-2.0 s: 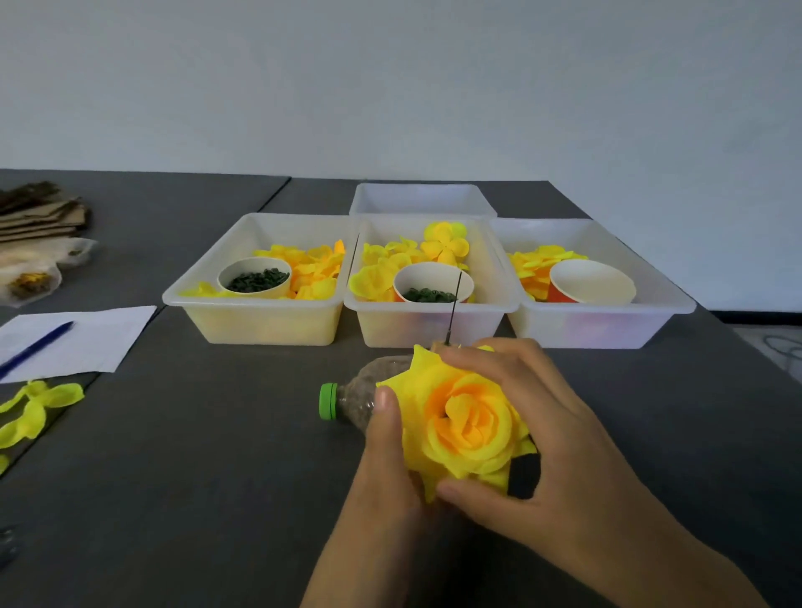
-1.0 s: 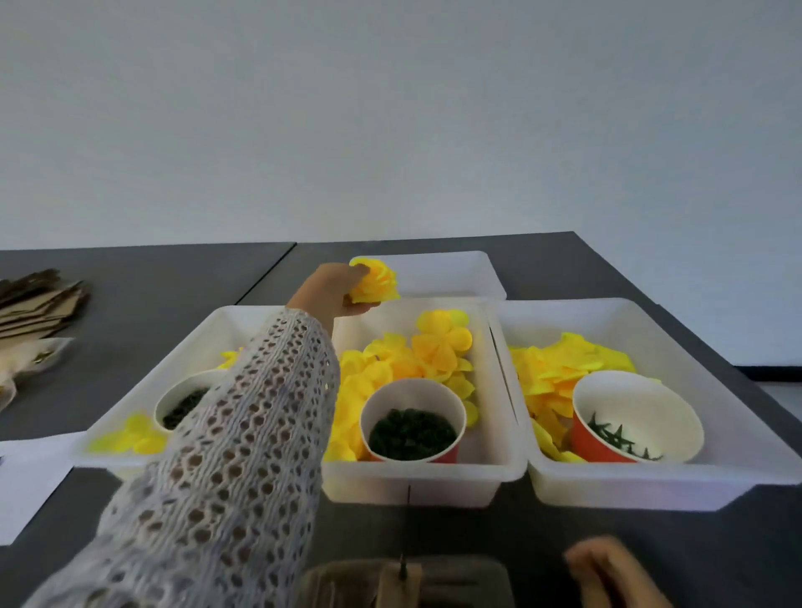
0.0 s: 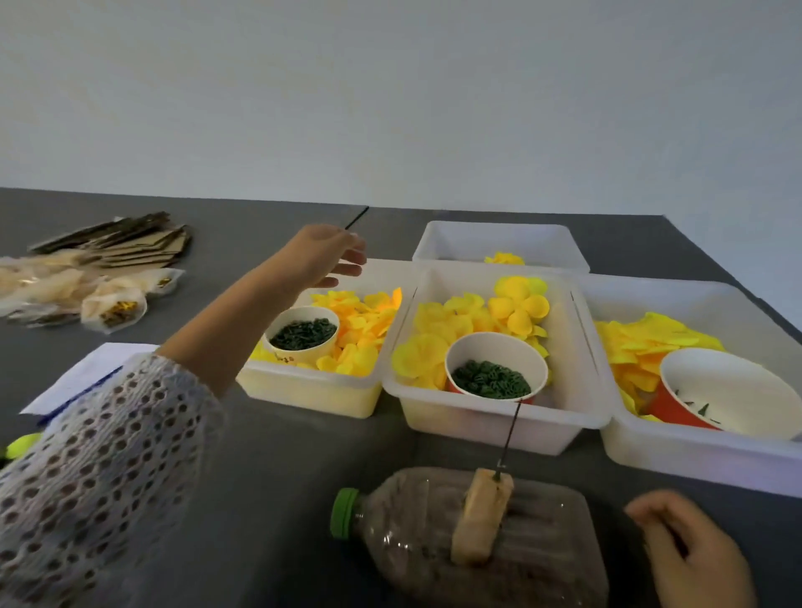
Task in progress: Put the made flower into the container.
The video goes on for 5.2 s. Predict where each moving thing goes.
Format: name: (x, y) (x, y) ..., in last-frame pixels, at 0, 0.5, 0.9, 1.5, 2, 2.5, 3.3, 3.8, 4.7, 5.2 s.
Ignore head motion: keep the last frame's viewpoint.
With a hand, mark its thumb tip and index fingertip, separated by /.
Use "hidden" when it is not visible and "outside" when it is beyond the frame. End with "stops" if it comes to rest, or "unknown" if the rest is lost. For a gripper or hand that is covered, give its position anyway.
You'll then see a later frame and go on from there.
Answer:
small dark green plastic tube: hidden hidden hidden hidden hidden hidden (521, 354) (525, 391) (501, 468) (502, 462)

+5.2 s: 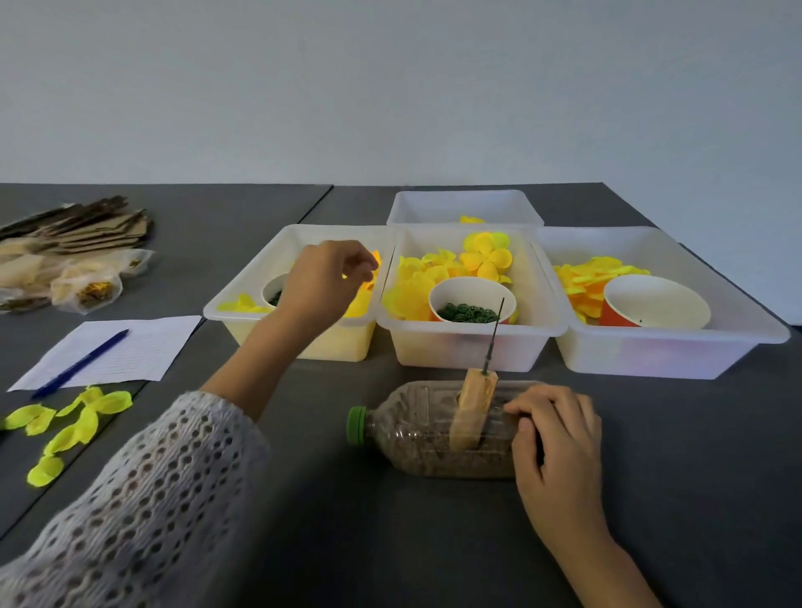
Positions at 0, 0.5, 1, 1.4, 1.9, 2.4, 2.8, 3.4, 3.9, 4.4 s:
small yellow petal piece: hidden hidden (397, 239) (514, 262) (508, 275) (514, 282) (508, 295) (506, 309) (496, 333) (502, 350)
left hand: (363, 265)/(374, 267) (359, 296)/(355, 293) (402, 209)/(386, 192) (502, 261)/(496, 219) (502, 282)/(491, 236) (511, 274)/(483, 235) (504, 294)/(485, 265) (506, 299)/(495, 286) (507, 301)/(518, 315) (493, 335)/(513, 329)

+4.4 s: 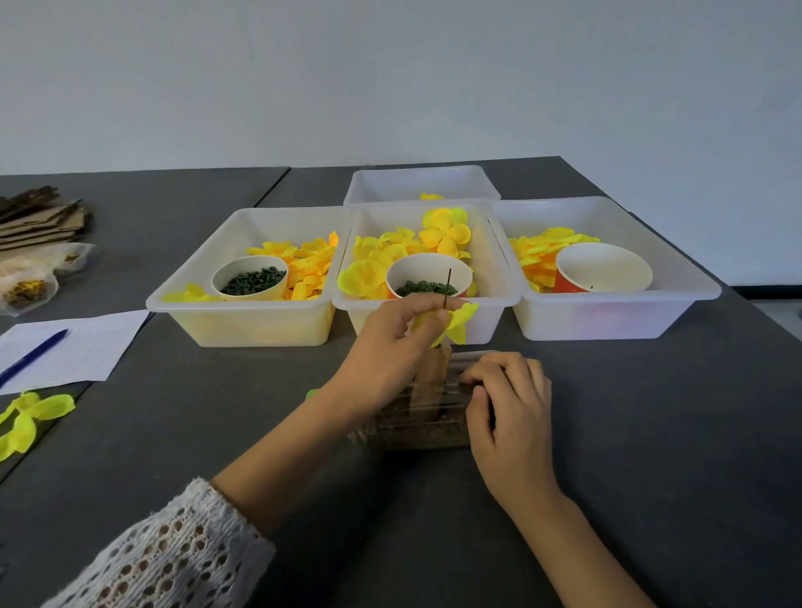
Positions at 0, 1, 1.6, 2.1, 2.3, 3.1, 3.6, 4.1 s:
small yellow petal piece: (454, 322) (438, 340) (442, 340) (442, 351) (443, 346) (440, 351) (448, 340) (446, 338)
left hand: (444, 309)/(464, 301) (468, 341)/(462, 350) (434, 305)/(455, 305) (465, 334)/(459, 355) (473, 350)/(455, 346) (453, 307)/(453, 280) (478, 326)/(461, 319) (467, 315)/(441, 339)
right hand: (481, 384)/(464, 380) (481, 385)/(465, 378) (481, 384)/(465, 379) (480, 385)/(464, 378) (481, 385)/(465, 378) (481, 384)/(464, 381) (485, 375)/(466, 371) (420, 276)/(417, 283)

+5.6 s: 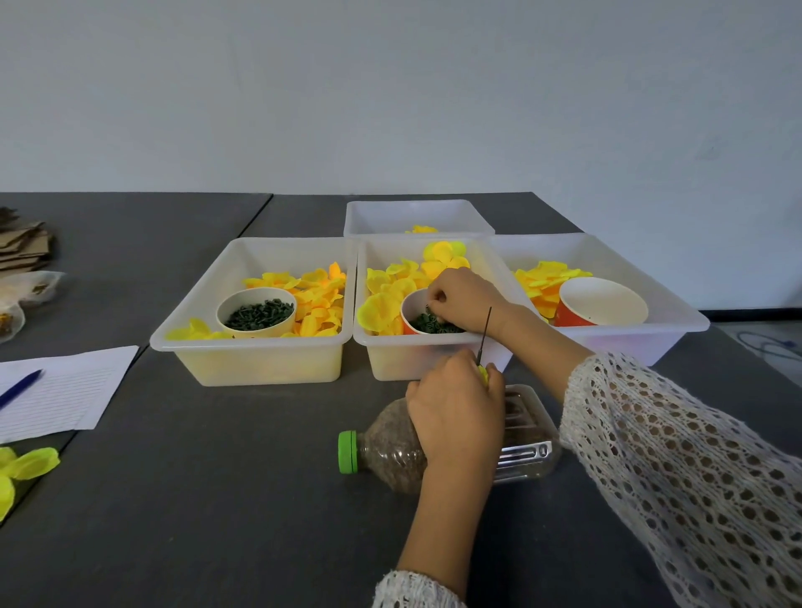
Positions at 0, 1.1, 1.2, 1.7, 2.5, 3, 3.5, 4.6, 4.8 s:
round green plastic cap: hidden (486, 298) (490, 300) (492, 313) (487, 313) (487, 307) (492, 310) (488, 316) (485, 327)
right hand: (441, 301)/(448, 315) (480, 297)/(486, 299) (485, 299)/(490, 299) (499, 312)/(501, 314) (489, 317)/(493, 321) (478, 311)/(493, 294) (483, 313)/(491, 303) (477, 319)/(489, 311) (475, 328)/(484, 321)

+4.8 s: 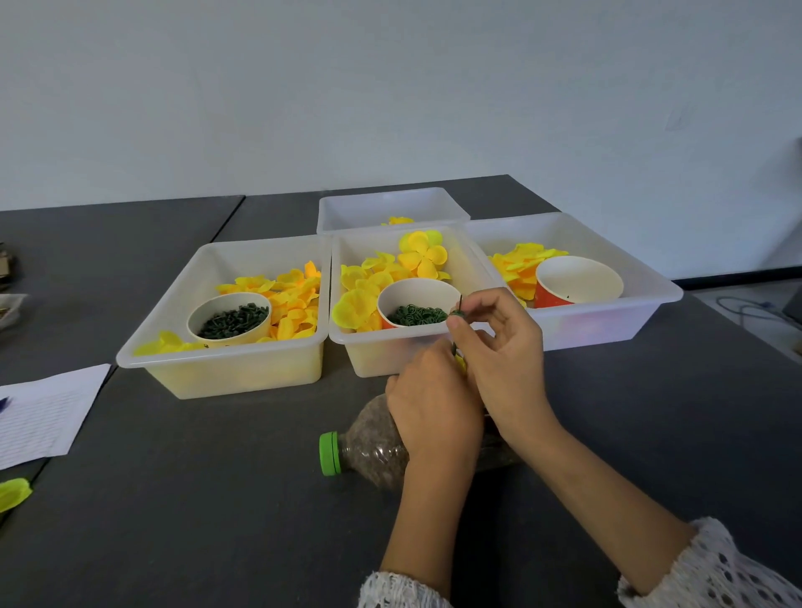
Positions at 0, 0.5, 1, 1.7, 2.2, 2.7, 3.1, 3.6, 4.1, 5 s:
small yellow petal piece: (460, 362) (459, 362) (457, 373) (452, 383) stops
round green plastic cap: (456, 316) (456, 350) hidden hidden hidden hidden (457, 362) stops
yellow four-lobed petal piece: hidden hidden hidden (359, 291) (373, 268) (350, 261) (442, 279) (462, 318) (468, 285) (459, 307)
left hand: (463, 351)/(465, 355) (470, 343)/(460, 363) (473, 360)/(466, 370) (358, 312)/(337, 291) (351, 256)/(342, 263) (331, 253)/(337, 277) (417, 265)/(393, 304) (434, 310)/(417, 350) (410, 240)/(453, 312) (413, 303)/(422, 328)
right hand: (449, 318)/(456, 310) (439, 328)/(454, 336) (438, 345)/(454, 356) (440, 346)/(449, 360) (440, 345)/(454, 366) (438, 344)/(450, 366) (489, 315)/(517, 235) (490, 310)/(489, 315) (504, 246)/(496, 282) (488, 284)/(489, 311)

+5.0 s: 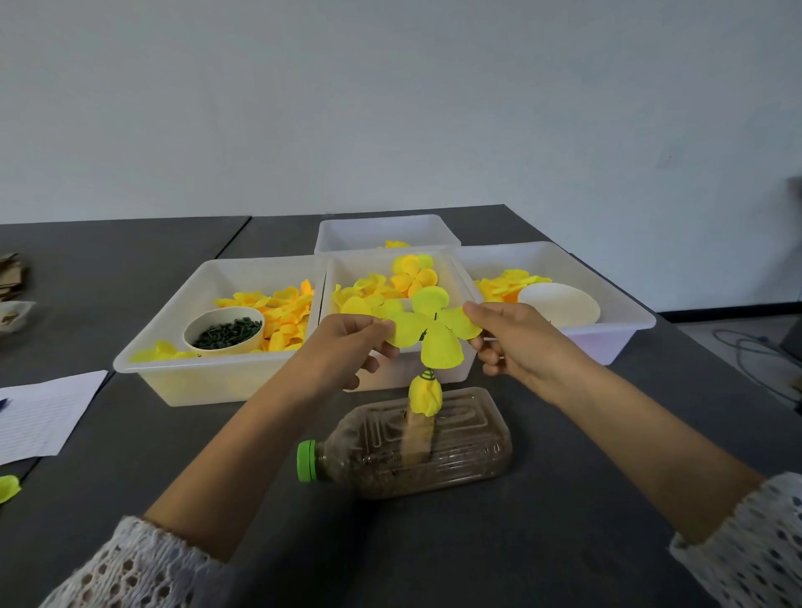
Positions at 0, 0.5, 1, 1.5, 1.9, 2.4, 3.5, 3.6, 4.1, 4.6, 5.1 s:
yellow four-lobed petal piece: (432, 325) (431, 374) (428, 387) stops
yellow four-lobed petal piece: (371, 308) (371, 308) (371, 308) (382, 310) (379, 245) (435, 313) (425, 314) (425, 315) (431, 327) (437, 330) (437, 318)
left hand: (390, 319)/(397, 343) (384, 370)/(390, 400) (363, 347)/(361, 378) (364, 332)/(376, 302) (367, 243)/(369, 254) (408, 306)/(420, 310) (397, 305)/(415, 309) (397, 304)/(414, 308) (388, 295)/(404, 319) (397, 303)/(406, 330) (396, 295)/(405, 323)
right hand: (462, 305)/(461, 330) (456, 346)/(454, 367) (469, 344)/(470, 382) (503, 355)/(492, 375) (515, 342)/(502, 359) (478, 288)/(472, 330) (448, 351)/(440, 343) (452, 342)/(444, 340) (466, 337)/(463, 353) (474, 342)/(467, 360) (472, 334)/(468, 355)

